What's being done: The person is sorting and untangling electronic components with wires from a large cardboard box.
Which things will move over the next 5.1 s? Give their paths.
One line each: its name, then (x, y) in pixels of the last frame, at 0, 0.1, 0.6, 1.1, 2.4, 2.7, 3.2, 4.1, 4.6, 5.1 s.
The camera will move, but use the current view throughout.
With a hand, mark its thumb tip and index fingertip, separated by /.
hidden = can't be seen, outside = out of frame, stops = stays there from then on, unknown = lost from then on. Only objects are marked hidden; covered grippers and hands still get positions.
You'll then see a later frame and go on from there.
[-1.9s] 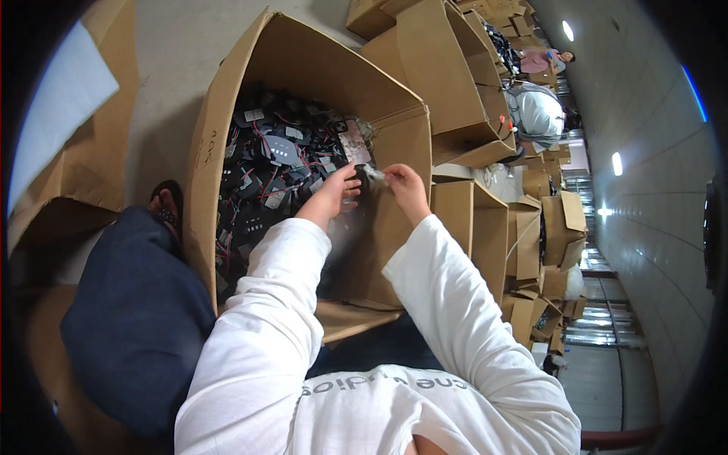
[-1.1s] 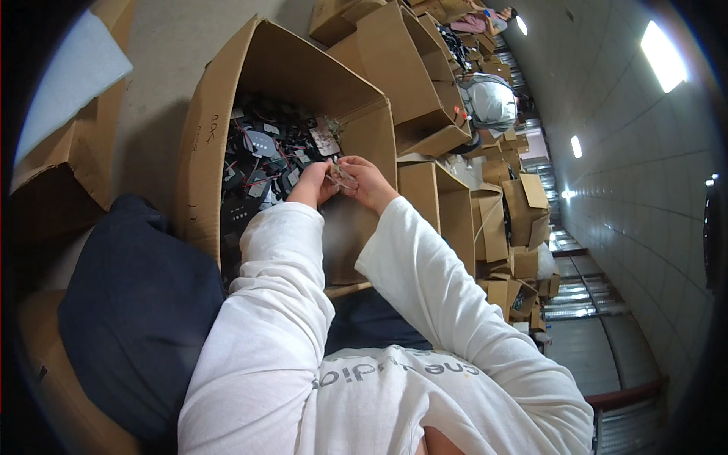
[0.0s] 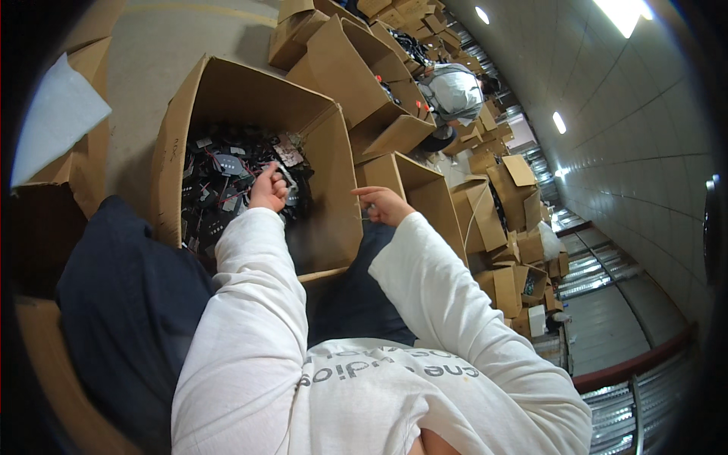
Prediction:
thin whitish tie strip: (287, 176) (296, 178) (320, 169) (317, 168) (346, 154) (356, 145) (347, 123) hidden hidden hidden
left hand: (274, 160)/(273, 173) (282, 157)/(279, 173) (295, 153)/(303, 155) (236, 161)/(246, 153) (345, 143)/(343, 149) (359, 155)/(351, 156) (347, 93)/(340, 92) (233, 198)/(220, 188) (248, 177)/(239, 176) (225, 203)/(218, 199)
right hand: (363, 196)/(354, 193) (344, 196)/(337, 189) (322, 187)/(318, 187) (366, 158)/(361, 164) (364, 166)/(352, 149) (365, 159)/(344, 122) (350, 132)/(330, 103) (311, 140)/(299, 133) (310, 149)/(304, 138) (301, 157)/(291, 149)

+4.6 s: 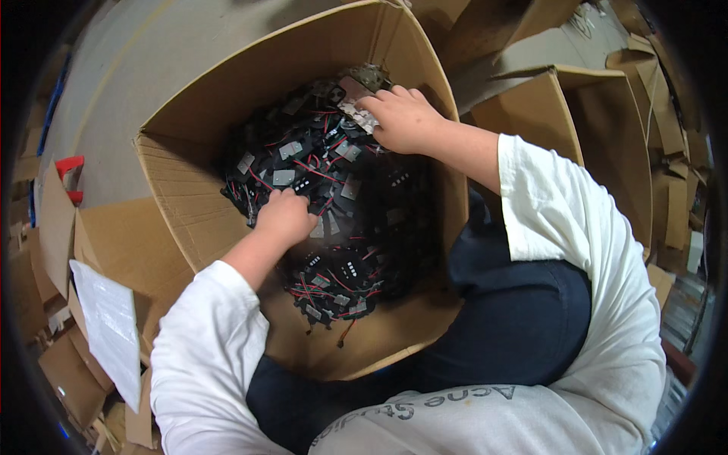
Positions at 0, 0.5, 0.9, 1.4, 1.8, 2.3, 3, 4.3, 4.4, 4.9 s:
bunch of black wired modules: hidden hidden hidden hidden (359, 173) (349, 156) (349, 132) (366, 123) (348, 118) (342, 124)
left hand: (308, 217)/(300, 210) (303, 238)/(296, 230) (291, 231)/(289, 226) (310, 225)/(302, 217) (340, 218)/(334, 212) (325, 188)/(316, 166) (287, 140)/(280, 137) (334, 149)/(332, 138) (325, 147)/(324, 143) (298, 180)/(294, 173)
right hand: (386, 130)/(369, 108) (375, 152)/(355, 138) (377, 153)/(358, 144) (379, 161)/(358, 156) (371, 189)/(340, 167) (363, 173)/(363, 169) (346, 127)/(335, 126) (346, 108)/(363, 123) (337, 103)/(355, 113) (354, 113)/(352, 105)

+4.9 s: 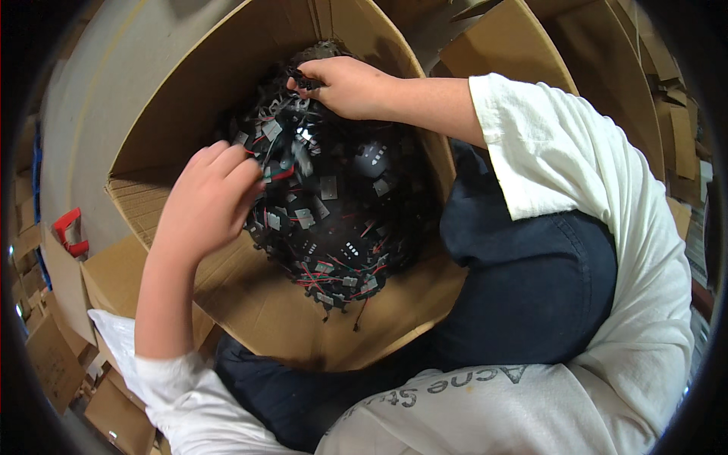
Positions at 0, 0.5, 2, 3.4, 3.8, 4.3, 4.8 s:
bunch of black wired modules: (296, 108) (288, 124) (295, 121) (298, 130) (289, 137) (294, 142) (290, 130)
left hand: (255, 182)/(249, 175) (225, 194)/(226, 182) (194, 183)/(186, 175) (238, 182)/(236, 185) (213, 213)/(210, 210) (278, 164)/(275, 151) (223, 166)/(226, 155)
right hand: (305, 93)/(302, 85) (277, 126)/(263, 117) (286, 120)/(271, 105) (303, 150)/(304, 143) (297, 155)/(295, 141) (297, 173)/(290, 158) (289, 129)/(300, 112)

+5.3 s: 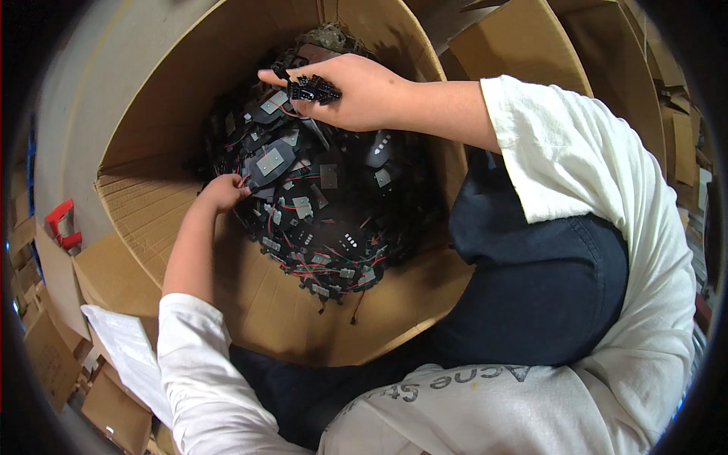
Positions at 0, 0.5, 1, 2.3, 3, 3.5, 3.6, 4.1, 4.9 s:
bunch of black wired modules: (298, 105) (303, 104) (302, 107) (306, 115) (303, 120) (303, 100) (313, 93) (311, 97) (318, 96)
left hand: (251, 192)/(242, 190) (240, 194)/(236, 195) (251, 128)/(243, 122) (301, 225)/(285, 222) (290, 129)/(277, 123) (303, 183)/(293, 162) (314, 219)/(318, 190) (312, 214)/(319, 199) (211, 116)/(214, 107)
right hand: (291, 110)/(265, 85) (294, 110)/(294, 100) (301, 112)/(277, 108) (295, 136)/(300, 117) (294, 128)/(284, 115) (294, 107)/(306, 94) (297, 99)/(311, 89) (298, 106)/(310, 95) (302, 99)/(319, 93)

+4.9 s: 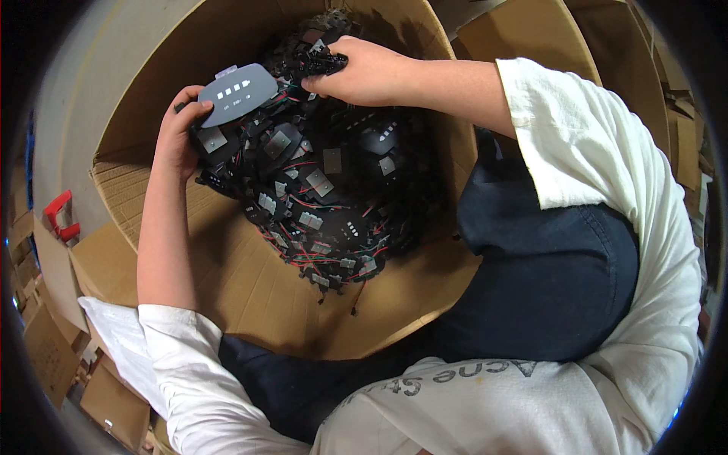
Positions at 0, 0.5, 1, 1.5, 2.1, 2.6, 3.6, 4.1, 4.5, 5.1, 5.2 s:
bunch of black wired modules: (318, 82) (329, 66) (334, 67) (331, 86) (337, 98) (337, 110) (329, 87) (320, 124) (340, 100) (346, 107) (347, 107)
black oval indicator module with wires: (238, 94) (253, 118) (300, 138) (257, 118) (357, 136) (359, 158) hidden hidden hidden hidden hidden
black oval indicator module with wires: hidden hidden hidden hidden hidden (190, 132) (263, 170) (356, 258) hidden hidden hidden
black oval indicator module with wires: hidden hidden hidden hidden hidden hidden hidden hidden hidden (263, 169) (255, 198)
left hand: (206, 104)/(209, 95) (217, 122)/(228, 105) (262, 137)/(269, 128) (219, 74)/(245, 65) (281, 116)/(281, 82) (175, 126)/(184, 113) (281, 201)/(294, 164) (345, 267)/(362, 264) (252, 117)/(249, 126) (257, 144)/(250, 153) (258, 167)/(245, 174)
right hand: (302, 84)/(319, 80) (301, 56)/(296, 64) (307, 35)/(296, 45) (292, 61)/(290, 72) (305, 60)/(304, 48) (313, 106)/(313, 110) (283, 73)/(288, 91) (289, 141)/(296, 153) (310, 90)/(319, 88) (332, 111)/(343, 110) (341, 98)/(351, 99)

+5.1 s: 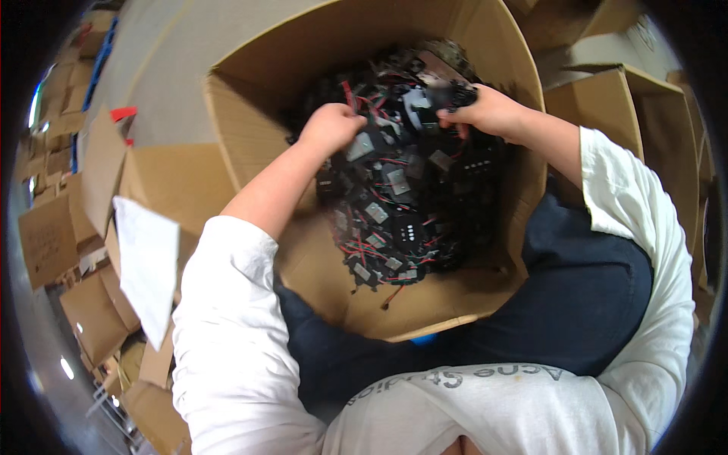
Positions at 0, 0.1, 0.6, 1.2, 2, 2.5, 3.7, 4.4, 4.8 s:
bunch of black wired modules: (455, 119) (457, 119) (507, 133) (428, 406) (487, 227) (555, 242) (398, 370) (359, 371) (336, 378)
black oval indicator module with wires: (362, 146) (351, 164) (288, 303) (347, 433) (386, 246) (487, 249) hidden hidden hidden
left hand: (365, 123)/(355, 129) (365, 139)/(350, 141) (261, 271)/(262, 232) (343, 416)/(351, 394) (343, 254)/(349, 241) (342, 247)/(339, 239) (411, 329)/(336, 270) (385, 319)/(383, 294) (372, 314)/(377, 292)
right hand: (444, 118)/(451, 121) (455, 110)/(461, 115) (474, 70)/(481, 77) (374, 411)/(352, 384) (540, 76)/(509, 84) (587, 97)/(568, 130) (345, 378)/(314, 344) (371, 408)/(314, 414) (374, 438)/(343, 452)

